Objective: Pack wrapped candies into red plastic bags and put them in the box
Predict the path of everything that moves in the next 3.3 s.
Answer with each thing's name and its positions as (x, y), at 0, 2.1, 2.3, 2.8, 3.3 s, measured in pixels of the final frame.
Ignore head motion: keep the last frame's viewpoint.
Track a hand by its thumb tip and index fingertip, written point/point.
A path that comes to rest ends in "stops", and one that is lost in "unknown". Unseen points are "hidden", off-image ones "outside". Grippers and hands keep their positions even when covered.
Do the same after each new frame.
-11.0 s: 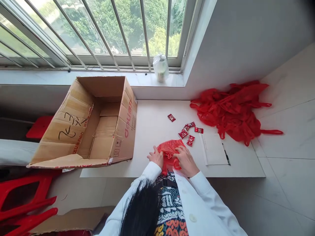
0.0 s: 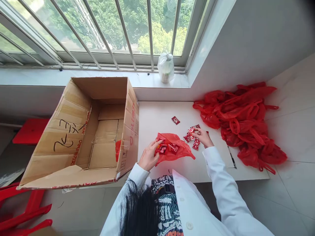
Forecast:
left hand: (156, 154)/(163, 140) (153, 157)/(163, 151) (151, 159)/(162, 152) (149, 160)/(160, 152) (153, 164)/(152, 148)

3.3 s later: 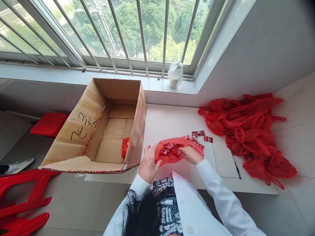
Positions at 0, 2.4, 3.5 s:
open red plastic bag of candies: (175, 150) (170, 164) (164, 162)
left hand: (158, 160)/(157, 146) (173, 153)/(174, 156) (167, 157)/(166, 157)
right hand: (179, 153)/(178, 153) (174, 150)/(168, 150) (166, 158)/(161, 157)

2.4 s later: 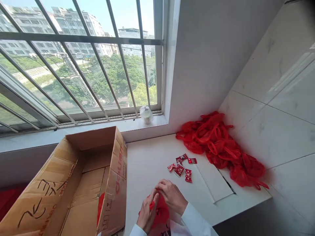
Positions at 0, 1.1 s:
left hand: (159, 195)/(163, 198) (156, 202)/(156, 203)
right hand: (160, 191)/(154, 193) (155, 205)/(149, 206)

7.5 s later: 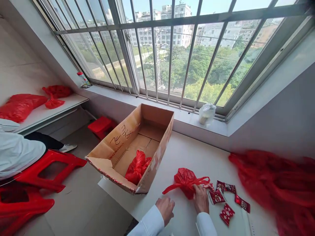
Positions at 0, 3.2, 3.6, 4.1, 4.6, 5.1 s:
open red plastic bag of candies: (186, 182) (186, 182) (190, 179) (192, 182) (191, 182) (194, 182)
left hand: (174, 219)/(172, 208) (171, 215)/(169, 218) (189, 185)/(191, 178) (183, 179)/(182, 177) (189, 184)/(192, 183) (181, 172)/(181, 170)
right hand: (197, 193)/(191, 187) (187, 233)/(184, 226) (197, 189)/(197, 184) (209, 188)/(209, 190) (201, 191)/(201, 185) (221, 197)/(224, 191)

